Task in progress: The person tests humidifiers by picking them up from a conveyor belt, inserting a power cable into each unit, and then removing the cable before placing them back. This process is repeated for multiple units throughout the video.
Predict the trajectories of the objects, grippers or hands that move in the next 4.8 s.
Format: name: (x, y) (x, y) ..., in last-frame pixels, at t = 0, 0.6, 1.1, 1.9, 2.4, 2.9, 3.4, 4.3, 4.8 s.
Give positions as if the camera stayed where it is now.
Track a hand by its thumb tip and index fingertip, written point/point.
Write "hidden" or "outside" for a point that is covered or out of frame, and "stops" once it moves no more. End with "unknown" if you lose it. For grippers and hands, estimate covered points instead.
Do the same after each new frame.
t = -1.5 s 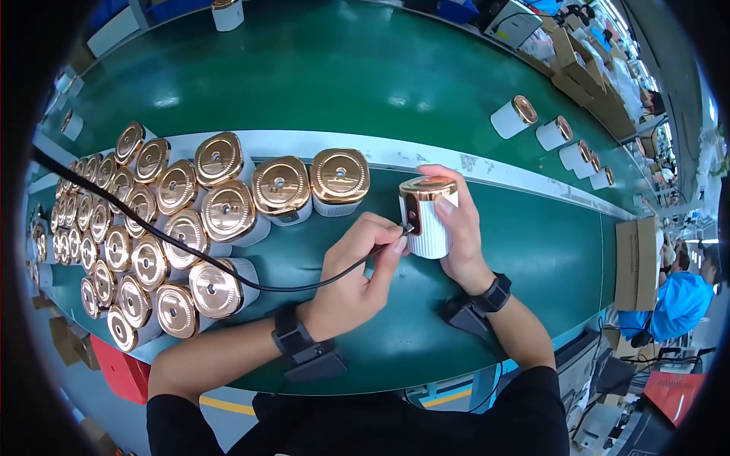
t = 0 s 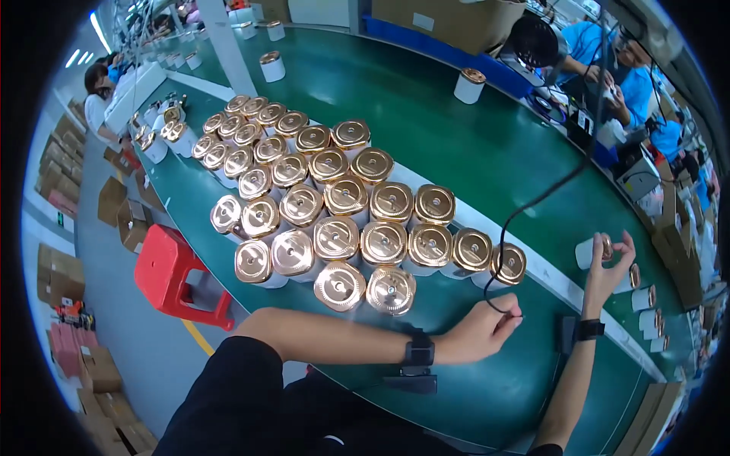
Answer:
black power cable: (519, 212) (592, 275) (449, 229) (485, 224) (424, 259) (403, 302) (414, 282) (472, 298) (466, 305)
white humidifier with gold lid: (593, 251) (605, 265) stops
white humidifier with gold lid: (469, 85) (497, 104) (559, 311) (546, 301) (543, 299) (537, 312) (537, 318) (616, 258) (642, 258)
left hand: (521, 322)/(514, 320) (515, 333)/(513, 326) (514, 318)/(512, 314) (511, 324)/(508, 321) (516, 317)/(519, 307) (509, 327)/(513, 321) (508, 335)/(514, 330) (502, 323)/(501, 320) (504, 331)/(501, 334)
right hand: (599, 230)/(613, 232) (495, 100)/(501, 91) (557, 319)/(569, 286) (583, 259)/(568, 249) (578, 287)/(548, 274) (564, 290)/(534, 288) (552, 289)/(531, 295) (611, 226)/(614, 244) (610, 238)/(618, 236)

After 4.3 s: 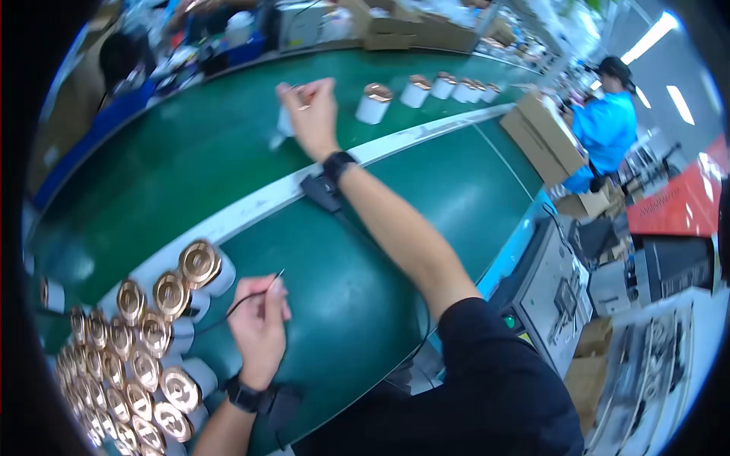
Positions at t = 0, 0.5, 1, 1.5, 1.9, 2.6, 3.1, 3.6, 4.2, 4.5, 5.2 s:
black power cable: (234, 308) (244, 310) (161, 202) (117, 265) (123, 256) (113, 294) (106, 317) (110, 314) (108, 306) (120, 285) (189, 182)
white humidifier with gold lid: (294, 114) (263, 100) stops
left hand: (277, 286)/(276, 283) (291, 284)/(295, 286) (298, 280)/(294, 278) (297, 283)/(295, 281) (298, 285)/(294, 281) (299, 286)/(295, 283) (298, 288)/(294, 285) (298, 288)/(294, 285) (297, 288)/(294, 283) (299, 284)/(295, 282) (301, 269)/(296, 271)
right hand: (281, 93)/(304, 98) (250, 120)/(261, 105) outside outside outside/(449, 443) outside/(476, 426) outside/(442, 443) outside/(423, 448) outside/(416, 451) outside/(415, 449) (419, 222)/(433, 233)

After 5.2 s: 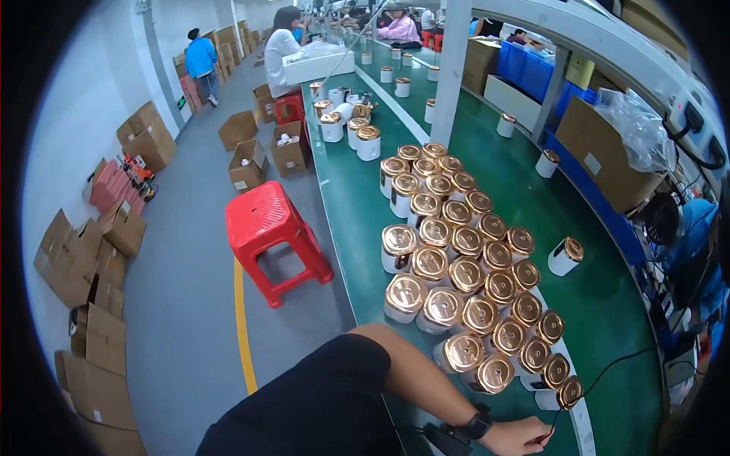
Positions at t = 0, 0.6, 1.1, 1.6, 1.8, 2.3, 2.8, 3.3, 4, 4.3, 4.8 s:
black power cable: (610, 365) (613, 363) (615, 360) (616, 341) (630, 326) (634, 327) (627, 352) (639, 349) (516, 422) (630, 361) (518, 420)
left hand: (542, 452)/(539, 448) (543, 451)/(539, 447) (537, 449)/(533, 443) (542, 448)/(535, 442) (542, 442)/(538, 437) (541, 443)/(537, 439) (536, 452)/(533, 444) (534, 451)/(532, 445) (528, 445)/(527, 443) (532, 453)/(531, 447) (527, 449)/(528, 444)

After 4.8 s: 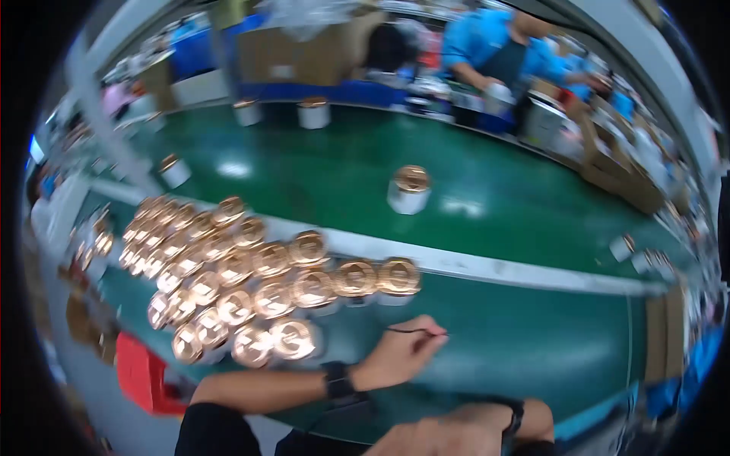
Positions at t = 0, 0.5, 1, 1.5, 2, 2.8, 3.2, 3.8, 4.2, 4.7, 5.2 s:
black power cable: (405, 331) (267, 235) (359, 235) (305, 308) (305, 315) (567, 222) (587, 242) (304, 307) (312, 301) (349, 276) (367, 234)
white humidifier with gold lid: (408, 189) (408, 189) (447, 196) (475, 308) (465, 319) (530, 244) stops
white humidifier with gold lid: (314, 112) (314, 112) (314, 112) (314, 112) (314, 112) (314, 112) (397, 124) (459, 304) (450, 307) (462, 291) (472, 208)
left hand: (445, 342)/(442, 337) (442, 346)/(439, 341) (451, 341)/(447, 338) (440, 334)/(442, 327) (442, 340)/(442, 336) (449, 339)/(445, 338) (452, 340)/(448, 339) (440, 336)/(441, 328) (436, 335)/(434, 329) (439, 334)/(436, 332) (435, 320)/(430, 318)
right hand: outside outside (452, 199)/(468, 173) (474, 301)/(474, 268) (455, 312)/(467, 284) (470, 159)/(480, 155) (396, 115)/(399, 114) (468, 291)/(455, 264) (451, 311)/(452, 269) (470, 286)/(474, 256) (466, 197)/(486, 194)

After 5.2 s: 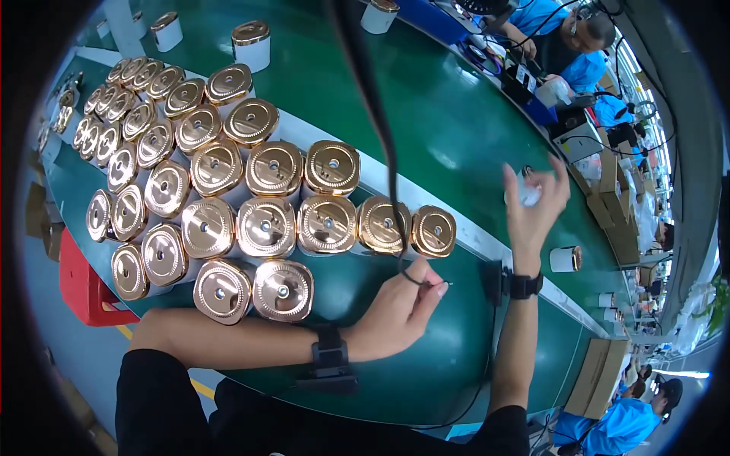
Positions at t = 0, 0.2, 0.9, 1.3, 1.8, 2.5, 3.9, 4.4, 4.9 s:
black power cable: (390, 165) (354, 150) (396, 153) (448, 156) (387, 281) (297, 267) (323, 230) (342, 160) (481, 103)
white humidifier with gold lid: (525, 188) (547, 197) (547, 197) (547, 197) (547, 197) (547, 197) (547, 197) (565, 232) (572, 248)
white humidifier with gold lid: (251, 46) (251, 46) (251, 46) (312, 69) (500, 282) (492, 303) (493, 310) (561, 226) (567, 237)
left hand: (439, 291)/(434, 286) (442, 295)/(438, 289) (444, 297)/(443, 293) (450, 302)/(447, 298) (449, 310)/(447, 303) (440, 307)/(440, 305) (439, 313)/(442, 313) (437, 296)/(435, 296) (444, 302)/(437, 303)
right hand: (507, 169)/(529, 177) (366, 102)/(386, 69) (334, 42)/(354, 43) (316, 51)/(324, 66) (516, 262)/(508, 232) (481, 279)/(490, 254) (479, 275)/(479, 261) (551, 197)/(561, 204) (568, 242)/(576, 248)

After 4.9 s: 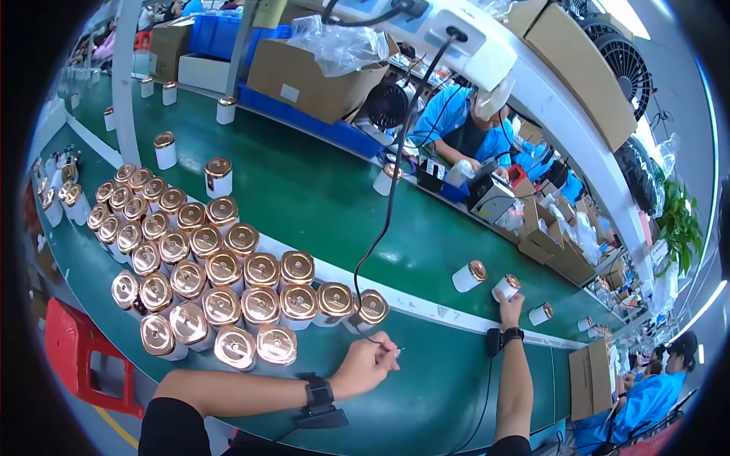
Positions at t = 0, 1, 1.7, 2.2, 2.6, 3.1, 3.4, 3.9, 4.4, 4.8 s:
black power cable: (390, 205) (487, 266) (268, 332) (271, 320) (279, 290) (304, 280) (293, 276) (313, 323) (364, 349) (403, 256)
white humidifier with gold lid: (506, 288) (512, 304) stops
white humidifier with gold lid: (388, 178) (414, 246) (419, 323) (415, 324) (414, 329) (414, 334) (416, 338) (419, 337) (407, 336) (472, 308)
right hand: (502, 286)/(513, 288) (434, 246)/(413, 234) (415, 339)/(421, 306) (408, 338)/(418, 308) (408, 335)/(416, 309) (407, 336)/(420, 311) (413, 338)/(417, 313) (408, 344)/(421, 318) (412, 331)/(417, 309) (476, 294)/(485, 288)

